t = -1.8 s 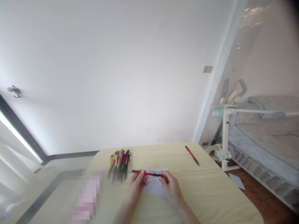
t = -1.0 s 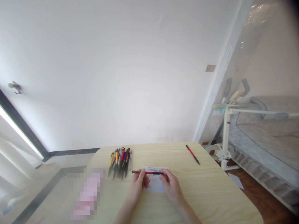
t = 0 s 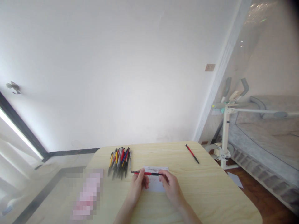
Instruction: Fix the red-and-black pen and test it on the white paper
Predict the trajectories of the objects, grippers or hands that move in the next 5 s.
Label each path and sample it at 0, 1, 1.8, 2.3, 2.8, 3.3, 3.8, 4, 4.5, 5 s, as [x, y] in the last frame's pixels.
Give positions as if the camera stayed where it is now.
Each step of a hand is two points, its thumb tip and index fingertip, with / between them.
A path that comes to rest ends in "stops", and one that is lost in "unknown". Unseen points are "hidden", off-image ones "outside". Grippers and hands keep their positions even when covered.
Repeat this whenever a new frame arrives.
red-and-black pen: [147, 174] [146, 174] [146, 174] [148, 172] [148, 172] [149, 172] [151, 170] [151, 169] [148, 174] [144, 177]
white paper with scribbles: [156, 179] [156, 179] [156, 179] [156, 179] [156, 179] [156, 179] [156, 179] [148, 185] [151, 183] [152, 186]
left hand: [144, 170]/[148, 181] [145, 170]/[147, 179] [144, 170]/[148, 182] [141, 169]/[140, 182] [103, 176]/[94, 174] [100, 178]/[92, 175] [127, 189]/[128, 183] [139, 201]/[145, 193] [144, 178]/[146, 178] [143, 175]/[146, 181]
right hand: [160, 176]/[158, 173] [161, 175]/[159, 181] [160, 176]/[159, 181] [162, 174]/[160, 181] [162, 174]/[160, 181] [162, 174]/[160, 181] [164, 172]/[162, 181] [165, 172]/[163, 180] [162, 174]/[160, 182] [159, 178]/[157, 184]

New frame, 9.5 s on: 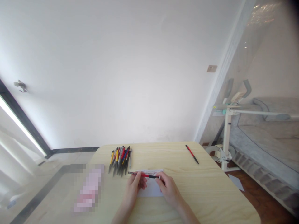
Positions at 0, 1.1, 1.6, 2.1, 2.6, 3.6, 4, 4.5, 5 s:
red-and-black pen: [144, 175] [143, 176] [144, 175] [147, 171] [147, 170] [148, 169] [145, 174] [144, 175] [143, 177]
left hand: [141, 172]/[145, 177] [141, 173]/[144, 176] [141, 173]/[144, 175] [122, 170]/[116, 162] [102, 173]/[93, 168] [129, 175]/[129, 182] [144, 175]/[144, 188] [141, 175]/[143, 186] [140, 175]/[142, 187]
right hand: [157, 179]/[155, 179] [157, 178]/[155, 183] [156, 180]/[155, 180] [159, 175]/[157, 178] [160, 174]/[158, 179] [161, 173]/[159, 177] [160, 175]/[158, 178] [158, 178]/[156, 177] [157, 179]/[155, 179]

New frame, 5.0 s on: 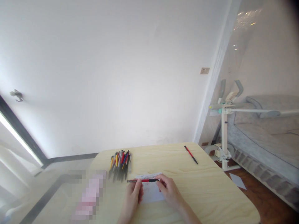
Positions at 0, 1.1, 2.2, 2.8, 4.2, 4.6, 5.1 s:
right hand: [157, 182]/[155, 182] [157, 182]/[156, 189] [156, 185]/[155, 186] [153, 191]/[151, 184] [155, 187]/[153, 184] [155, 186]/[153, 184] [156, 184]/[155, 190]

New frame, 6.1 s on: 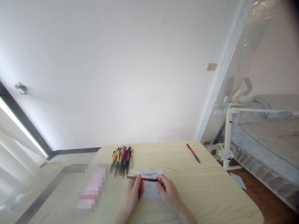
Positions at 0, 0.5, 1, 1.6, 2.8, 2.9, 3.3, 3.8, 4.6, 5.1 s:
right hand: [157, 183]/[155, 182] [157, 183]/[154, 182] [157, 185]/[155, 180] [158, 186]/[156, 182] [157, 186]/[155, 185] [157, 185]/[155, 186] [156, 184]/[154, 187] [156, 186]/[154, 186] [156, 186]/[153, 187] [156, 186]/[154, 191]

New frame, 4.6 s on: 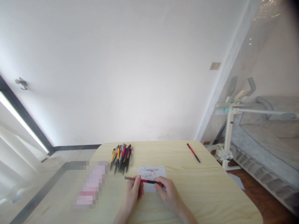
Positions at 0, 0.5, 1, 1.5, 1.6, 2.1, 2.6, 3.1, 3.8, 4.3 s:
right hand: [155, 185]/[152, 185] [155, 184]/[154, 189] [157, 182]/[158, 192] [155, 186]/[154, 185] [155, 186]/[154, 184] [155, 185]/[153, 189] [154, 186]/[153, 181] [156, 183]/[153, 183] [155, 184]/[155, 190] [156, 185]/[153, 183]

